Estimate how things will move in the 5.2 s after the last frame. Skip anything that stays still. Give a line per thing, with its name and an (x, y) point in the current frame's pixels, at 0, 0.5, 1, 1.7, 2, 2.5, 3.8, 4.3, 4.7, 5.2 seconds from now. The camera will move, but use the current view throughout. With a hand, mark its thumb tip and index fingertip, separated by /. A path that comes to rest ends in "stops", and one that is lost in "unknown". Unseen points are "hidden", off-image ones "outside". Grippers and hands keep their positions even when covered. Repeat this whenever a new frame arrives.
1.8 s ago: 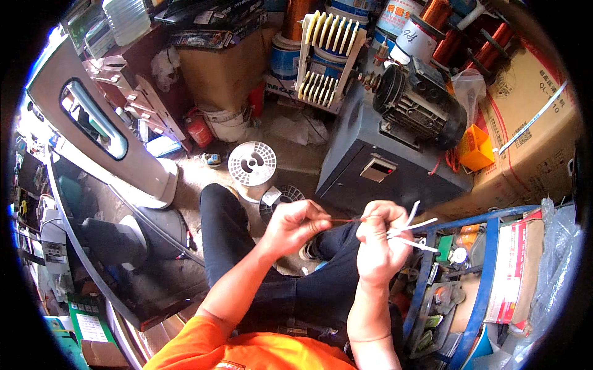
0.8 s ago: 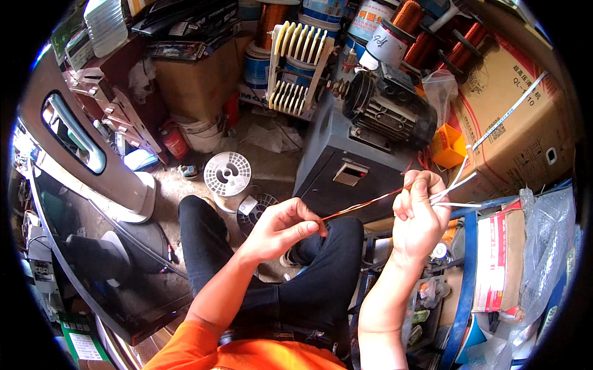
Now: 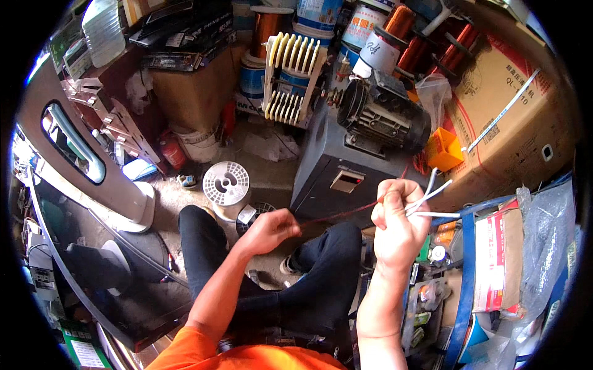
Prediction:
copper wire strands: (341, 214) (337, 221) (334, 250) (336, 236) (330, 241) stops
white insulating sleeve: (426, 192) (406, 210) (387, 226) (393, 215) (391, 222) (392, 224) (392, 225) (392, 224) (394, 223) (361, 213)
white insulating sleeve: (430, 195) (411, 212) (393, 226) (398, 220) (395, 228) (395, 229) (394, 230) (394, 228) (396, 227) (371, 214)
white insulating sleeve: (434, 215) (414, 227) (395, 238) (402, 224) (399, 233) (397, 235) (396, 234) (397, 233) (398, 232) (373, 225)
left hand: (298, 230)/(294, 231) (333, 229)/(333, 227) (326, 250)/(335, 242) (312, 237)/(323, 224) (324, 247)/(332, 242) (327, 245)/(337, 242) (327, 244)/(337, 247) (329, 244)/(338, 247) (329, 245)/(338, 247) (331, 240)/(331, 238)
right hand: (394, 188)/(391, 190) (344, 220)/(350, 219) (389, 219)/(356, 239) (362, 227)/(355, 221) (352, 234)/(350, 225) (354, 235)/(353, 225) (359, 232)/(352, 227) (359, 232)/(352, 226) (360, 233)/(353, 225) (339, 233)/(339, 233)

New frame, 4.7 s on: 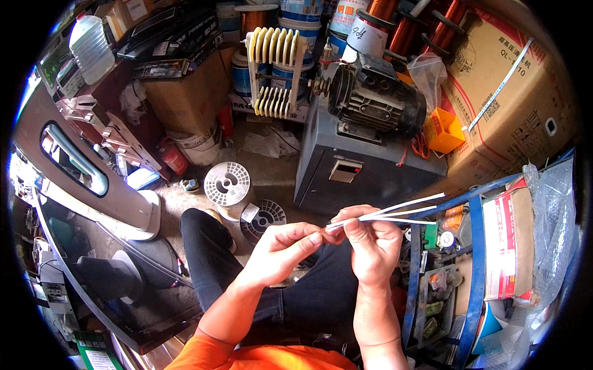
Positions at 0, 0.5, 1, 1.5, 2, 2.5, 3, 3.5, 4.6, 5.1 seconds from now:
copper wire strands: (323, 229) (322, 229) (310, 232) (286, 218) (285, 208) (280, 234) (281, 236) (283, 226) (283, 229) (267, 148)
white insulating sleeve: (386, 210) (351, 201) (347, 200) (254, 141) (284, 165) (257, 165) (246, 174) (269, 178) (256, 176) (275, 193)
white insulating sleeve: (389, 215) (362, 202) (358, 196) (313, 220) (304, 226) (304, 231) (303, 230) (300, 220) (301, 236) (310, 238)
white insulating sleeve: (392, 219) (365, 213) (369, 192) (322, 219) (312, 223) (313, 226) (311, 226) (302, 217) (309, 235) (317, 238)
left hand: (320, 237)/(330, 240) (321, 232)/(322, 230) (313, 234)/(309, 235) (266, 190)/(270, 189) (274, 205)/(279, 201) (268, 201)/(276, 200) (269, 218)/(270, 218) (282, 226)/(280, 227) (278, 213)/(281, 209) (289, 235)/(291, 232)
right hand: (349, 223)/(342, 215) (329, 224)/(329, 225) (343, 202)/(337, 201) (299, 228)/(294, 224) (291, 235)/(286, 236) (288, 245)/(286, 248) (286, 243)/(284, 245) (290, 237)/(286, 237) (288, 245)/(285, 243) (289, 246)/(288, 244)

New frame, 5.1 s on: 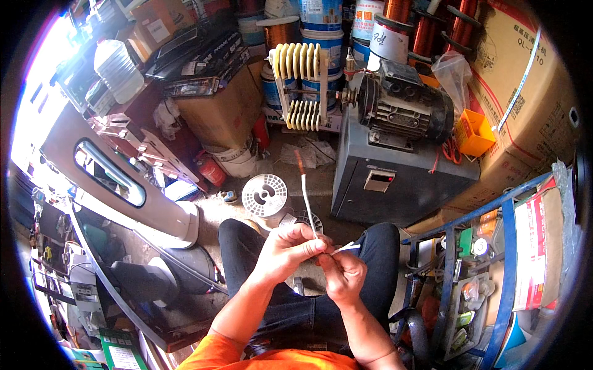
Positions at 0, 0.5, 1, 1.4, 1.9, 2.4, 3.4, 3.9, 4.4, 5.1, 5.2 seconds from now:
copper wire strands: (300, 162) (287, 190) (291, 218) (321, 227) (350, 243) (350, 245) (314, 232) (326, 235) (347, 150) (309, 227) (314, 230)
white insulating sleeve: (308, 205) (300, 225) (304, 243) hidden hidden hidden hidden hidden hidden hidden hidden
white insulating sleeve: (343, 248) (334, 254) (357, 236) (374, 221) (406, 220) (406, 221) (299, 148) (325, 189) (331, 192) (319, 239) hidden
white insulating sleeve: (349, 248) (344, 254) (365, 234) (381, 218) (414, 222) (417, 222) (331, 245) (346, 231) (339, 239) (348, 241) (328, 247)
left hand: (321, 246)/(323, 242) (285, 198)/(290, 196) (269, 189)/(269, 192) (316, 228)/(318, 223) (344, 248)/(349, 240) (348, 248)/(352, 241) (307, 198)/(312, 198) (326, 232)/(329, 231) (325, 240)/(328, 241) (301, 203)/(304, 203) (307, 207)/(309, 208)
right hand: (322, 256)/(321, 254) (320, 257)/(316, 255) (307, 256)/(307, 254) (366, 225)/(362, 220) (393, 219)/(395, 209) (391, 223)/(390, 212) (319, 251)/(313, 246) (326, 244)/(322, 249) (321, 248)/(318, 248) (328, 249)/(324, 240) (316, 253)/(314, 244)

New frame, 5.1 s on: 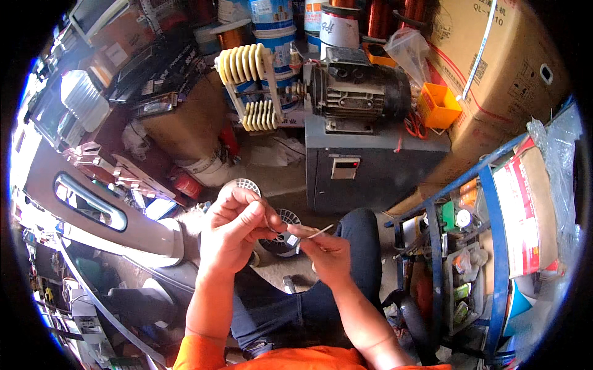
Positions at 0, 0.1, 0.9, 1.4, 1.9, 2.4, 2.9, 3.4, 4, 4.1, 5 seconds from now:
copper wire strands: (271, 225) (276, 227) (314, 234) (315, 230) (316, 229) (317, 233) (285, 219) (288, 232) (292, 231) (289, 144) (281, 133)
white insulating sleeve: (318, 233) (297, 242) (373, 205) (365, 207) (362, 195) (358, 195) (256, 152) (276, 171) (282, 175) (284, 186) (282, 176)
left hand: (254, 201)/(257, 202) (260, 204)/(264, 206) (307, 236)/(311, 233) (310, 237)/(314, 233) (313, 236)/(317, 233) (313, 237)/(317, 234) (269, 192)/(276, 188) (282, 216)/(284, 211) (285, 224)/(287, 219) (286, 229)/(290, 225) (263, 173)/(265, 166)
right hand: (298, 244)/(293, 235) (286, 249)/(283, 241) (370, 208)/(361, 195) (359, 209)/(350, 198) (353, 201)/(340, 191) (332, 210)/(323, 207) (298, 237)/(291, 222) (293, 242)/(291, 243) (293, 239)/(290, 236) (292, 236)/(288, 233) (286, 213)/(286, 212)

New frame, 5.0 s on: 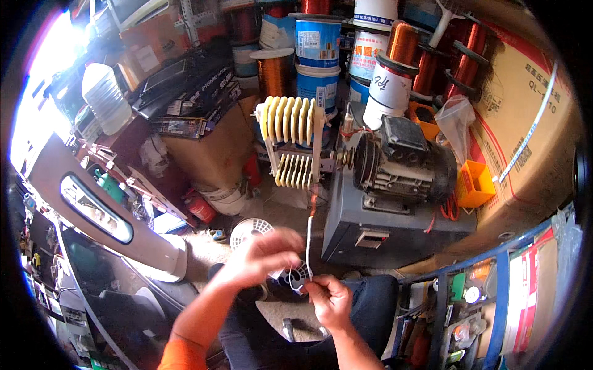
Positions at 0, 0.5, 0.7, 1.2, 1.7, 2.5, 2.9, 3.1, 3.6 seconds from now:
copper wire strands: (314, 201) (351, 166) (308, 163) (269, 141) (264, 150) (274, 102) (275, 103) (278, 120) (276, 102)
white insulating sleeve: (309, 246) (337, 217) (301, 209) (277, 187) (280, 188) (276, 203) stops
cream grooved coil winding form: (293, 142) (289, 157) (294, 156) (293, 150) stops
left hand: (292, 249)/(294, 239) (250, 149)/(255, 146) (257, 190)/(258, 181) (257, 145)/(264, 132) (251, 147)/(256, 142) (270, 96)/(272, 93) (273, 95)/(276, 92) (274, 122)/(275, 120) (269, 98)/(272, 94)
right hand: (307, 285)/(307, 282) (327, 261)/(324, 257) (301, 234)/(298, 230) (285, 210)/(285, 213) (284, 210)/(284, 213) (273, 216)/(275, 219) stops

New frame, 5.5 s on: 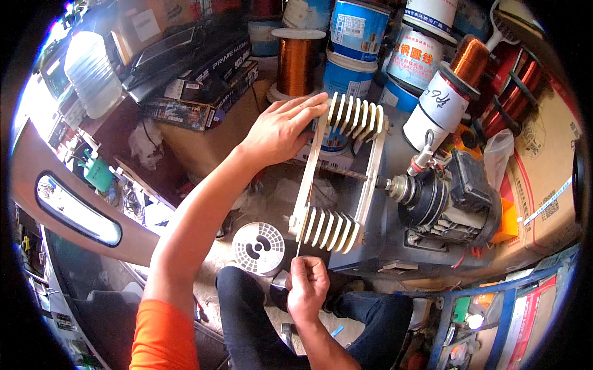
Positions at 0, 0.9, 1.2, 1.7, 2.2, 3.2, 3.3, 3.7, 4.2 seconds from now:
copper wire strands: (318, 176) (313, 190) (308, 192) (335, 179) (305, 224) (305, 224) (305, 224) (305, 224) hidden
white insulating sleeve: (301, 236) (302, 247) (295, 258) hidden hidden hidden hidden hidden hidden
cream grooved coil winding form: (340, 172) (343, 171) (336, 179) (345, 200) (357, 204) (360, 202) (349, 197) (355, 192) (355, 177)
left hand: (306, 130)/(325, 107) (303, 200)/(303, 210) (300, 243)/(299, 213) (308, 257)/(298, 217) (312, 264)/(302, 219) (314, 280)/(307, 218) (311, 273)/(302, 214) (321, 258)/(315, 222) (325, 252)/(321, 217)
right hand: (296, 261)/(297, 266) (298, 267)/(295, 271) (294, 267)/(292, 270) (299, 295)/(305, 294) (292, 278)/(293, 279) (301, 290)/(305, 287) (303, 299)/(306, 295) (251, 289)/(250, 279) (256, 268)/(258, 255)

